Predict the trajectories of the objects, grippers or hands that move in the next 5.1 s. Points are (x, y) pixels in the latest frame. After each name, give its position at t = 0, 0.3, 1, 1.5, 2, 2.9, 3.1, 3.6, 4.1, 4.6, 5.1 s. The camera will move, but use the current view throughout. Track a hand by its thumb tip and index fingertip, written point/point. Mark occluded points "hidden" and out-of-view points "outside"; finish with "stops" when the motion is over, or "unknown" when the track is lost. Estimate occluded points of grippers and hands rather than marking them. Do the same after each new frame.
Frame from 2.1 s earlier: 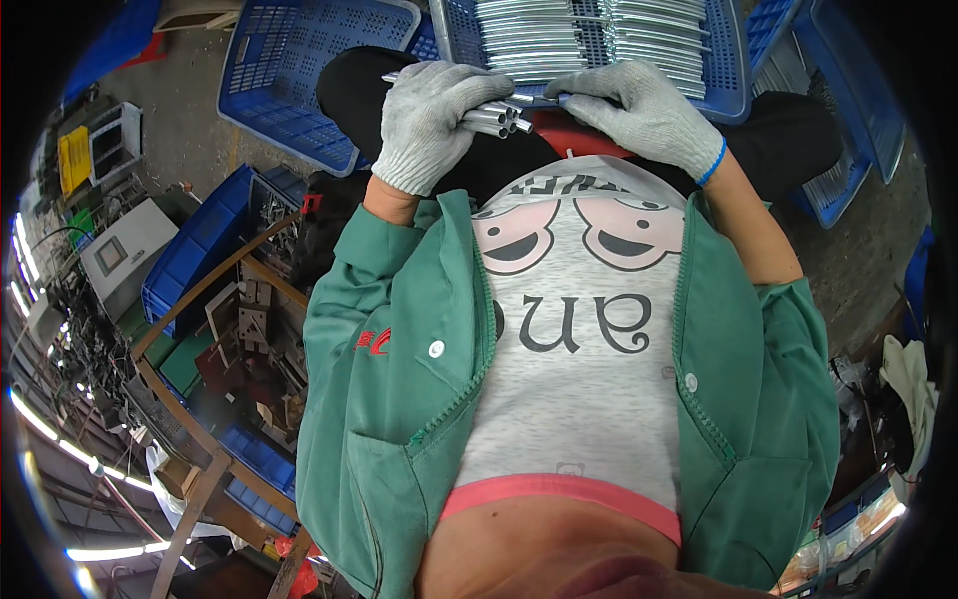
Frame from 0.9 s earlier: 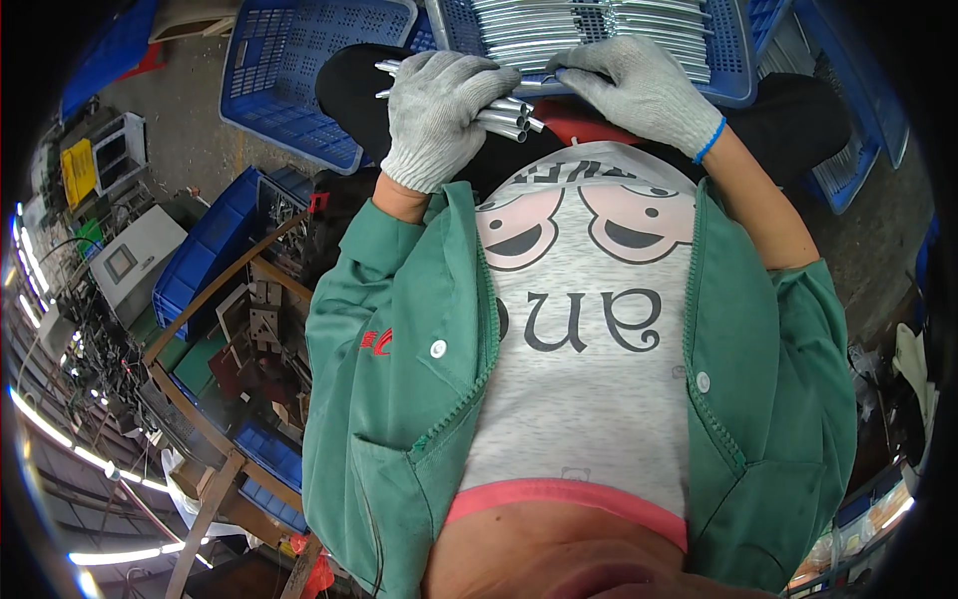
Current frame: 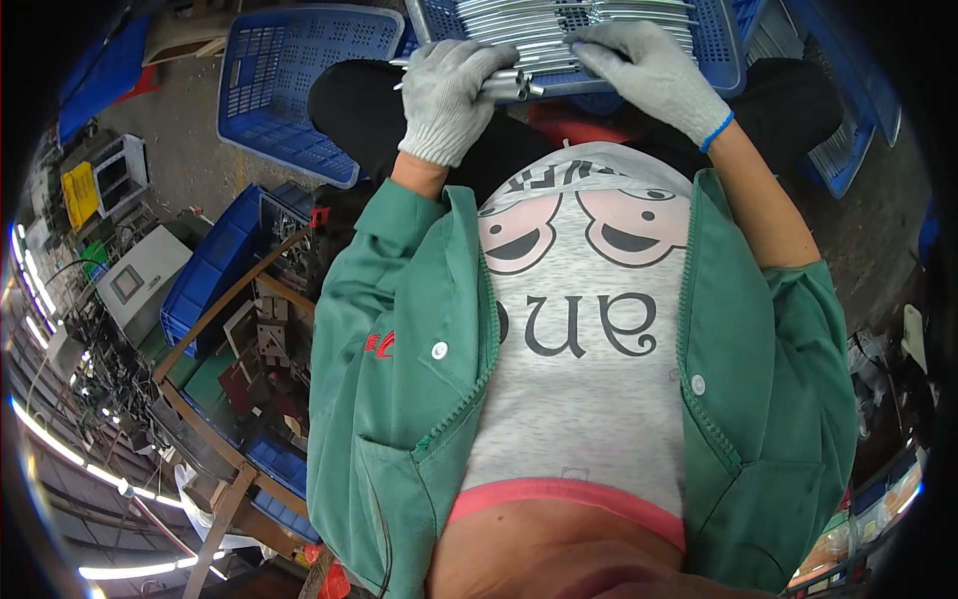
blue-handled deburring tool: (573, 43) (613, 44) (596, 64) (588, 78) (580, 78) (583, 76) (588, 60) (657, 75) (658, 87) (655, 90) (639, 76)
bunch of silver metal tubes: (494, 82) (525, 54) (519, 63) (521, 81) (521, 89) (520, 91) (519, 79) (545, 22) (509, 20) (568, 19) outside
left hand: (506, 80)/(516, 55) (521, 62)/(530, 42) (533, 77)/(533, 54) (539, 87)/(545, 67) (525, 83)/(554, 63) (525, 84)/(551, 66) (538, 78)/(547, 60) (537, 26)/(545, 18) (502, 20)/(505, 17) (564, 24)/(569, 14) (509, 6)/outside
right hand: (574, 63)/(571, 47) (606, 51)/(609, 38) (604, 74)/(606, 57) (598, 83)/(602, 68) (589, 84)/(594, 71) (587, 81)/(592, 77) (592, 68)/(596, 67) (651, 80)/(657, 74) (653, 94)/(657, 85) (652, 97)/(657, 89) (639, 84)/(645, 71)

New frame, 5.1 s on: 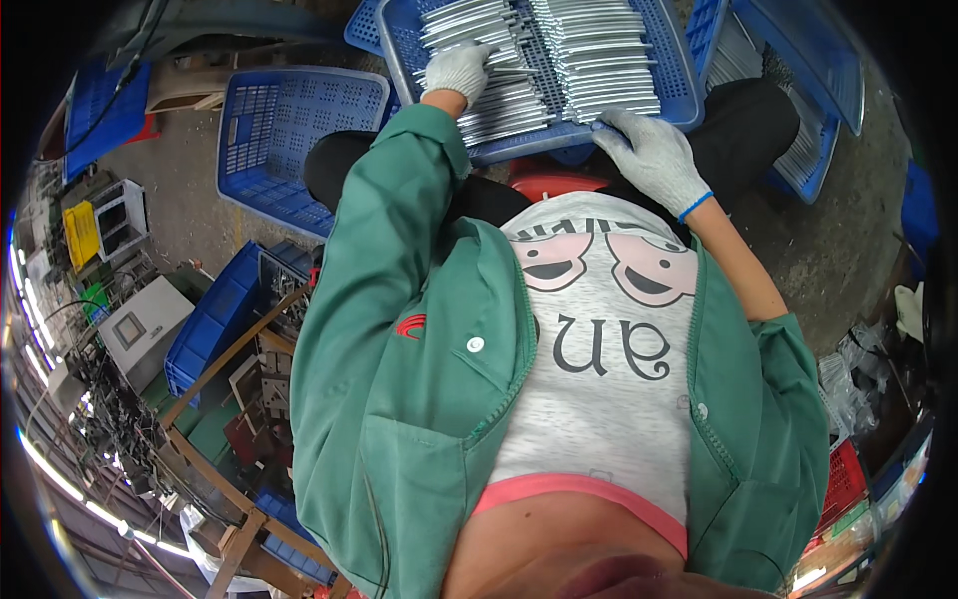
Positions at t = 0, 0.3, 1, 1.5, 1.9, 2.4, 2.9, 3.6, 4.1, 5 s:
blue-handled deburring tool: (603, 126) (613, 118) (579, 129) (578, 129) (573, 132) (571, 125) (604, 145) (655, 155) (794, 255) (728, 156)
bunch of silver metal tubes: (482, 57) (486, 64) (516, 124) (520, 138) (519, 139) (512, 134) (493, 107) (491, 106) (472, 104) (471, 107)
left hand: (484, 67)/(488, 55) (492, 72)/(488, 62) (524, 138)/(527, 120) (516, 138)/(535, 124) (529, 140)/(538, 124) (518, 133)/(532, 115) (497, 114)/(499, 96) (489, 116)/(493, 97) (472, 109)/(472, 110) (470, 122)/(481, 98)
right hand: (603, 134)/(608, 119) (611, 126)/(615, 115) (588, 133)/(593, 123) (586, 138)/(591, 133) (582, 139)/(589, 138) (575, 135)/(581, 129) (597, 154)/(591, 140) (641, 179)/(629, 166) (776, 246)/(770, 232) (736, 127)/(691, 126)

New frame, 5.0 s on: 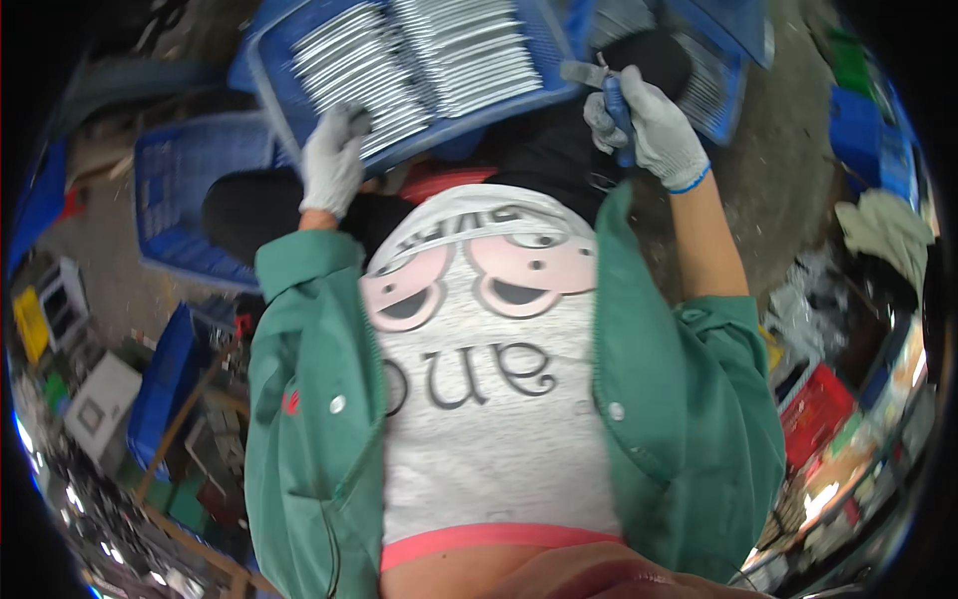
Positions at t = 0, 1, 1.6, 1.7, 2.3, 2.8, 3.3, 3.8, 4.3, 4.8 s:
blue-handled deburring tool: (617, 108) (432, 114) (427, 113) (428, 102) (429, 114) (445, 96) (442, 103) (439, 114) (438, 119) (433, 121)
bunch of silver metal tubes: (352, 121) (376, 127) (373, 138) (376, 137) (374, 136) (383, 112) (383, 123) (385, 129) (382, 135) (384, 139)
left hand: (353, 137)/(360, 110) (376, 137)/(384, 117) (366, 143)/(384, 116) (367, 141)/(386, 116) (374, 138)/(383, 119) (377, 122)/(379, 106) (386, 127)/(388, 116) (388, 134)/(397, 122) stops
right hand: (619, 76)/(571, 87) (432, 114)/(443, 103) (424, 119)/(438, 113) (423, 111)/(438, 106) (423, 118)/(438, 115) (441, 98)/(453, 90) (444, 106)/(452, 98) (436, 115)/(445, 106) (439, 116)/(453, 111) (434, 120)/(450, 116)

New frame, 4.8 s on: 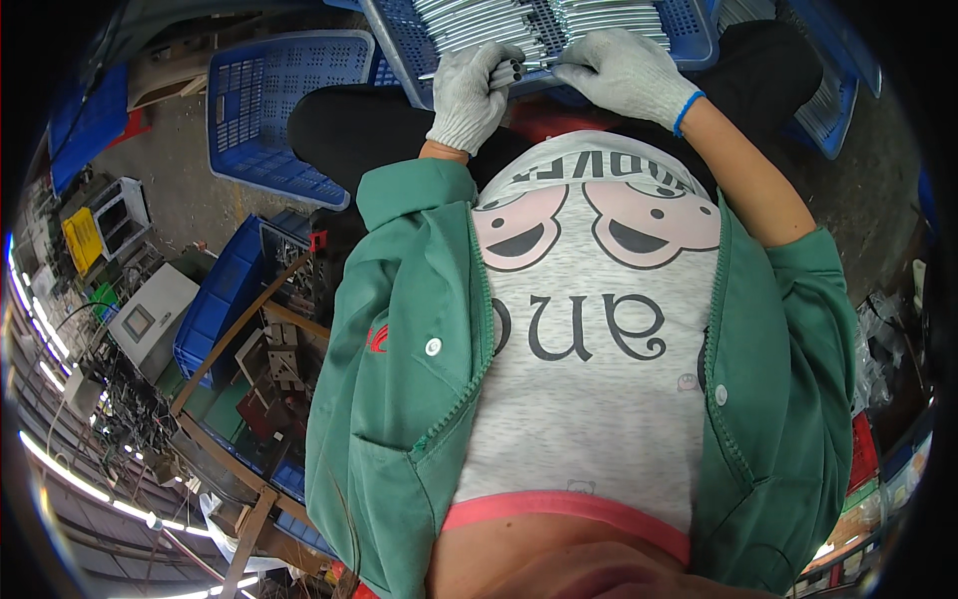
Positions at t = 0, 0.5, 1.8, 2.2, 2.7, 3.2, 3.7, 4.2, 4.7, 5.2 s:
blue-handled deburring tool: (560, 64) (572, 50) (561, 65) (560, 58) (563, 45) (563, 51) (562, 53) (559, 59) (558, 64) (564, 45)
bunch of silver metal tubes: (501, 73) (503, 54) (507, 78) (506, 80) (498, 58) (503, 53) (505, 61) (503, 66) (502, 66) (499, 56)
left hand: (499, 69)/(519, 58) (489, 64)/(499, 45) (510, 76)/(523, 60) (509, 72)/(524, 58) (502, 61)/(502, 46) (512, 68)/(505, 55) (519, 72)/(515, 61) (513, 68)/(515, 58) (513, 68)/(515, 59) (507, 60)/(501, 50)
right hand: (563, 64)/(577, 63) (568, 53)/(580, 49) (563, 62)/(578, 61) (559, 62)/(573, 61) (556, 52)/(570, 45) (560, 55)/(573, 50) (563, 60)/(576, 56) (562, 62)/(575, 59) (559, 65)/(571, 59) (562, 50)/(575, 43)

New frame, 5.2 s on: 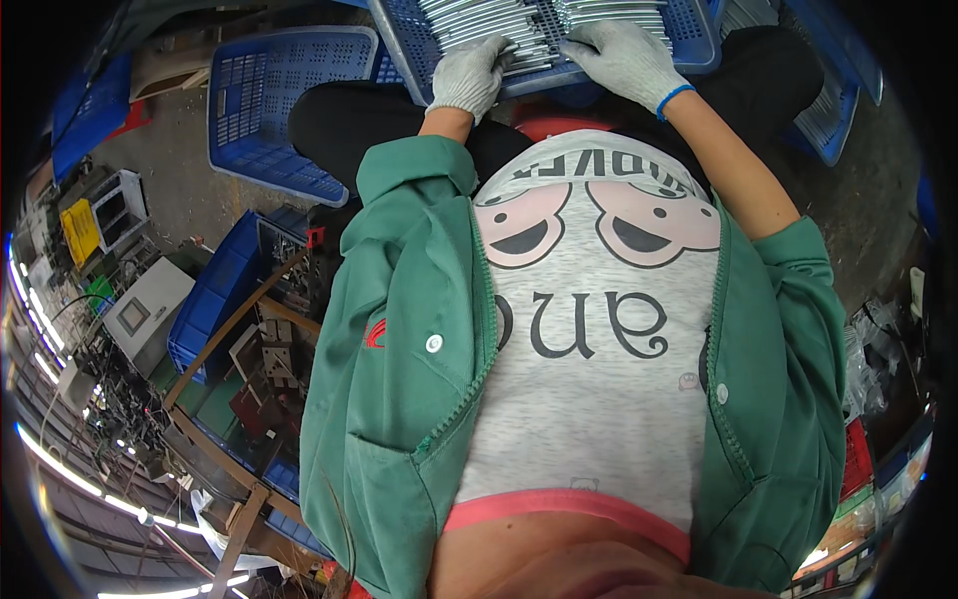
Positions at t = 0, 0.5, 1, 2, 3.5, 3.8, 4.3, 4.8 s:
blue-handled deburring tool: (567, 43) (563, 53) (561, 59) (557, 67) (561, 58) (556, 43) (584, 30) (680, 34)
left hand: (510, 58)/(505, 48) (520, 68)/(518, 60) (522, 71)/(523, 62) (520, 70)/(521, 59) (522, 64)/(522, 57) (524, 65)/(521, 57) (510, 48)/(505, 39) (611, 39)/(606, 30)
right hand: (566, 48)/(579, 42) (562, 57)/(574, 48) (559, 61)/(575, 56) (556, 65)/(571, 61) (556, 56)/(571, 51) (557, 52)/(572, 54) (578, 37)/(594, 34) (686, 27)/(676, 29)

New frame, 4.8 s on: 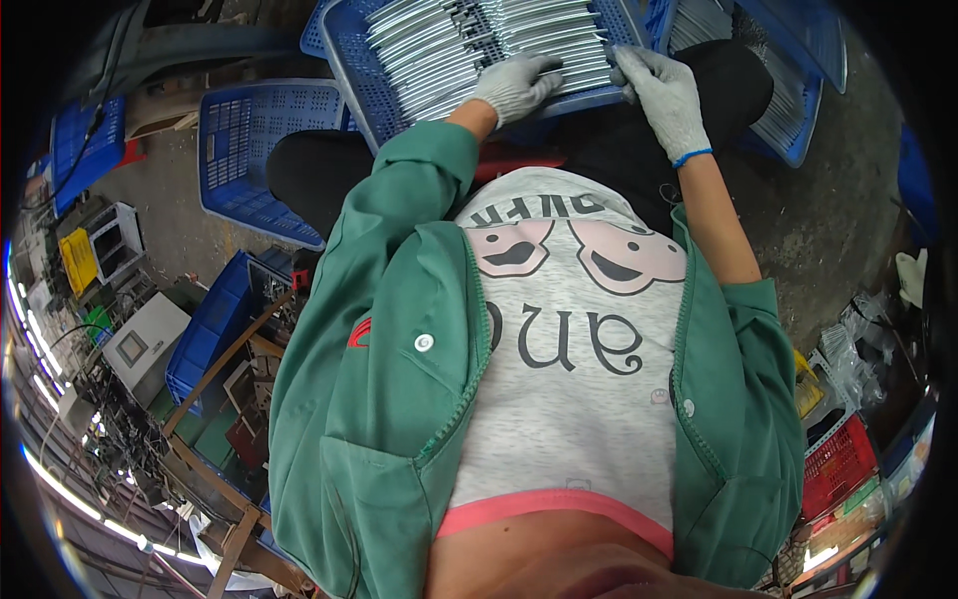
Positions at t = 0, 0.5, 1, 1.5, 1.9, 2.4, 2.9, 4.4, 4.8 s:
blue-handled deburring tool: (617, 63) (619, 64) (623, 57) (540, 80) (461, 113) (366, 168) (362, 181) (372, 181) (361, 183)
bunch of silver metal tubes: (572, 81) (576, 77) (576, 63) (468, 53) (323, 131) (318, 223) (338, 232) (344, 231) (335, 226)
left hand: (556, 76)/(553, 66) (591, 94)/(566, 83) (595, 84)/(581, 68) (461, 21)/outside (336, 119)/(342, 90) (328, 232)/(324, 220) (345, 237)/(336, 221) (351, 242)/(341, 222) (353, 236)/(346, 226)
right hand: (620, 55)/(615, 58) (623, 59)/(615, 57) (624, 56)/(618, 58) (506, 143)/(519, 135) (448, 153)/(455, 137) (369, 170)/(363, 152) (366, 185)/(363, 168) (366, 192)/(373, 174) (357, 193)/(365, 175)

